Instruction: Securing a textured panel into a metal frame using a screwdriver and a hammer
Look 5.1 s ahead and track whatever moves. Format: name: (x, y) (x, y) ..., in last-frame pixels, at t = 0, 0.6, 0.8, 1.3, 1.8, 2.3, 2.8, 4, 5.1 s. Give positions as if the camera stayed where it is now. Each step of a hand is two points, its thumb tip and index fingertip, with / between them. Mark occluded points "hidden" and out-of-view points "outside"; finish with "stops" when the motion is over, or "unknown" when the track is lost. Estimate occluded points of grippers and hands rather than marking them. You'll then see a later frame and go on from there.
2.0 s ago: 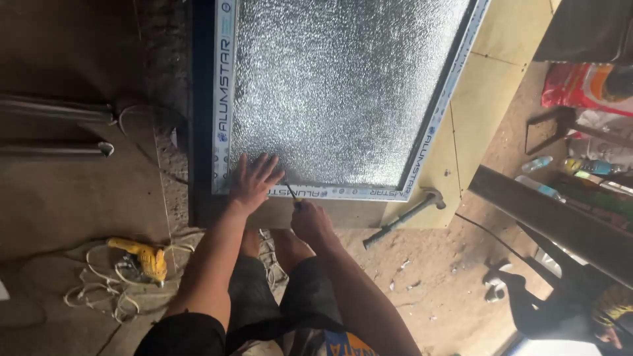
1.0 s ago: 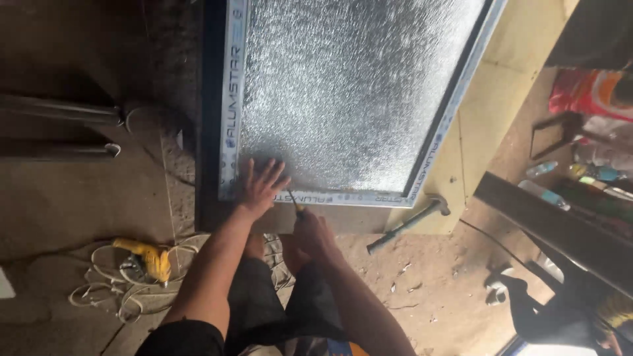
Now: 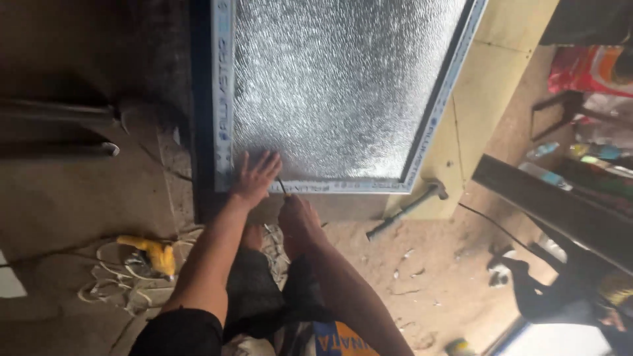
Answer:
yellow and black screwdriver: (287, 196) (285, 196) (293, 201) (285, 200) (280, 195) (278, 201) (326, 280) (322, 293) (260, 204)
left hand: (264, 194)/(282, 162) (264, 193)/(280, 162) (265, 194)/(279, 164) (265, 196)/(280, 166) (264, 193)/(280, 162) (263, 194)/(278, 166) (283, 196)/(295, 164) (227, 233)/(228, 213) (225, 199)/(253, 170)
right hand: (287, 208)/(287, 206) (283, 209)/(284, 210) (288, 215)/(290, 210) (285, 207)/(286, 204) (278, 206)/(277, 205) (272, 220)/(274, 217) (325, 290)/(323, 283) (319, 303)/(319, 302) (259, 219)/(265, 206)

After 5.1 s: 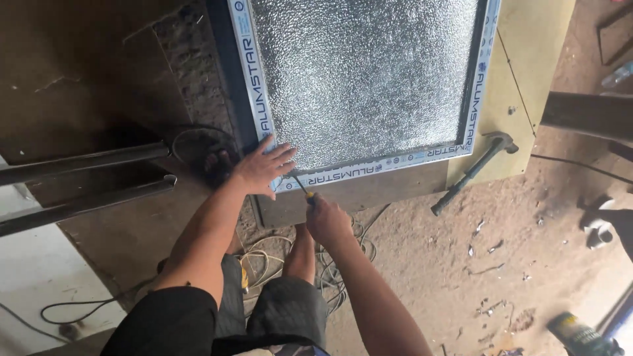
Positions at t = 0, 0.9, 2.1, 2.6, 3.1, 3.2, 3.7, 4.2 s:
yellow and black screwdriver: (309, 195) (292, 185) (291, 185) (294, 189) (296, 184) stops
left hand: (275, 199)/(294, 165) (261, 178)/(278, 163) (263, 178)/(280, 164) (272, 169)/(278, 163) (263, 178)/(280, 163) (264, 177)/(281, 163) (273, 167)/(285, 158) (271, 162)/(283, 158)
right hand: (311, 210)/(314, 196) (294, 197)/(299, 195) (294, 198)/(294, 201) (295, 203)/(297, 204) (298, 197)/(302, 196) (296, 196)/(301, 196) (300, 198)/(304, 197) (300, 201)/(306, 196)

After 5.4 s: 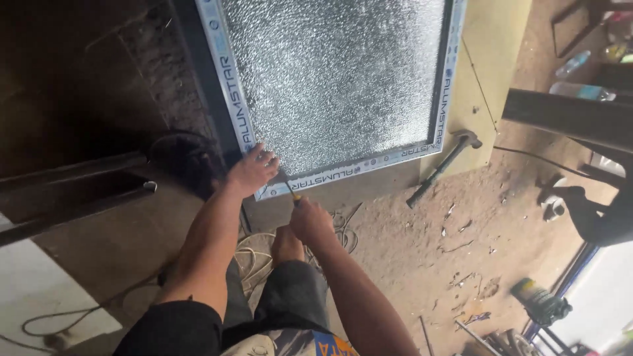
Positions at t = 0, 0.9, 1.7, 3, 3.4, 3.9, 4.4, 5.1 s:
yellow and black screwdriver: (296, 197) (310, 196) (318, 195) (325, 194) (382, 236) (406, 195) (471, 171) (463, 155)
left hand: (263, 174)/(274, 170) (282, 201)/(291, 163) (283, 200)/(293, 170) (283, 201)/(297, 171) (307, 192)/(314, 171) (348, 186)/(349, 161) (422, 169)/(429, 141) (423, 161)/(436, 138)
right hand: (296, 213)/(300, 212) (313, 205)/(314, 202) (318, 203)/(321, 203) (325, 198)/(329, 193) (385, 247)/(383, 240) (411, 210)/(407, 198) (475, 183)/(468, 175) (468, 164)/(462, 160)

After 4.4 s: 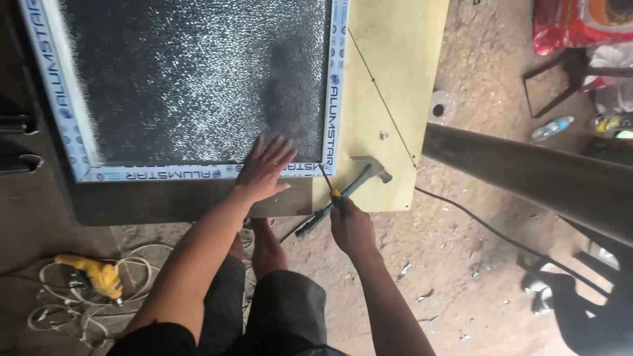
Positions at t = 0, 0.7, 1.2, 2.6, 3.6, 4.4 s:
yellow and black screwdriver: (335, 194) (331, 173) (331, 169) (324, 171) (320, 175) (312, 172)
left hand: (289, 185)/(297, 151) (299, 178)/(318, 153) (304, 179)/(320, 154) (299, 178)/(311, 147) stops
right hand: (333, 208)/(336, 201) (330, 183)/(333, 181) (329, 179)/(333, 180) (322, 179)/(326, 180) (318, 183)/(321, 181) (310, 183)/(314, 186)

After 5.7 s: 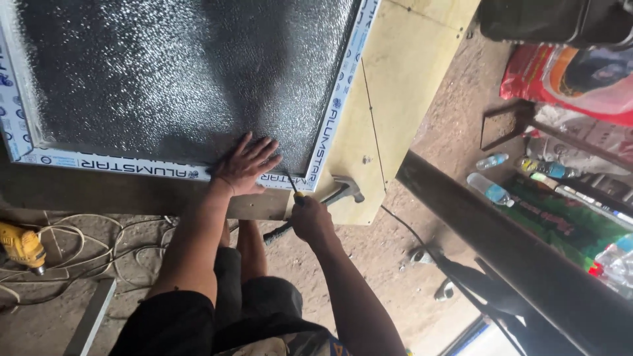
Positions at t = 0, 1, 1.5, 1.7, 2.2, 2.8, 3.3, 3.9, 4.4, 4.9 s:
yellow and black screwdriver: (299, 197) (283, 196) (278, 196) (277, 193) (280, 193) (271, 191) (268, 193) (260, 196) (257, 191) (253, 190)
left hand: (263, 187)/(282, 159) (260, 188)/(274, 156) (265, 185)/(269, 159) (264, 185)/(269, 159) (231, 185)/(254, 159) (232, 183)/(254, 164) (233, 184)/(251, 163) (231, 185)/(246, 163) (233, 183)/(250, 161) (234, 182)/(251, 159)
right hand: (294, 207)/(297, 207) (282, 203)/(284, 204) (275, 209)/(281, 208) (273, 204)/(276, 206) (281, 204)/(285, 206) (270, 200)/(272, 204) (264, 202)/(272, 209) (258, 205)/(265, 210) (252, 202)/(259, 207) (243, 202)/(249, 209)

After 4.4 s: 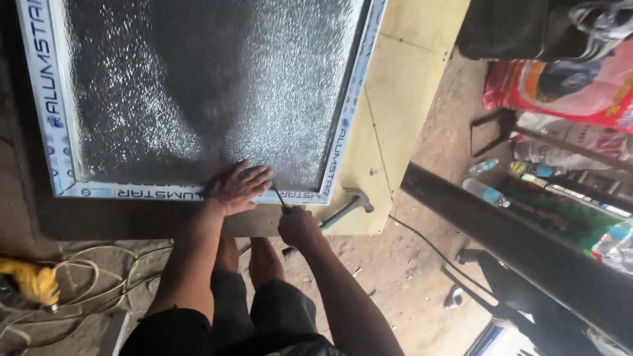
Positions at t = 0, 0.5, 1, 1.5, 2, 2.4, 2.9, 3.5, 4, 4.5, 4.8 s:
yellow and black screwdriver: (285, 208) (281, 208) (318, 254) (296, 266) (288, 311) (255, 297) (265, 241) (282, 221) (288, 218) stops
claw hammer: (332, 220) (332, 220) (332, 220) (332, 220) (332, 220) (332, 220) (335, 220) (286, 304) (268, 300) (280, 293) (288, 306)
left hand: (257, 203)/(271, 182) (257, 202)/(272, 180) (271, 130)/(262, 92) (270, 170)/(273, 139) (299, 325)/(305, 302) (250, 303)/(262, 298) (261, 249)/(276, 253) (282, 233)/(291, 234) (293, 230)/(292, 232) stops
right hand: (282, 218)/(286, 223) (274, 219)/(278, 226) (314, 267)/(315, 272) (289, 290)/(294, 274) (289, 319)/(294, 303) (310, 286)/(303, 287) (330, 220)/(345, 217) (293, 295)/(288, 296) (283, 297)/(266, 290) (296, 291)/(270, 286) (304, 309)/(279, 298)

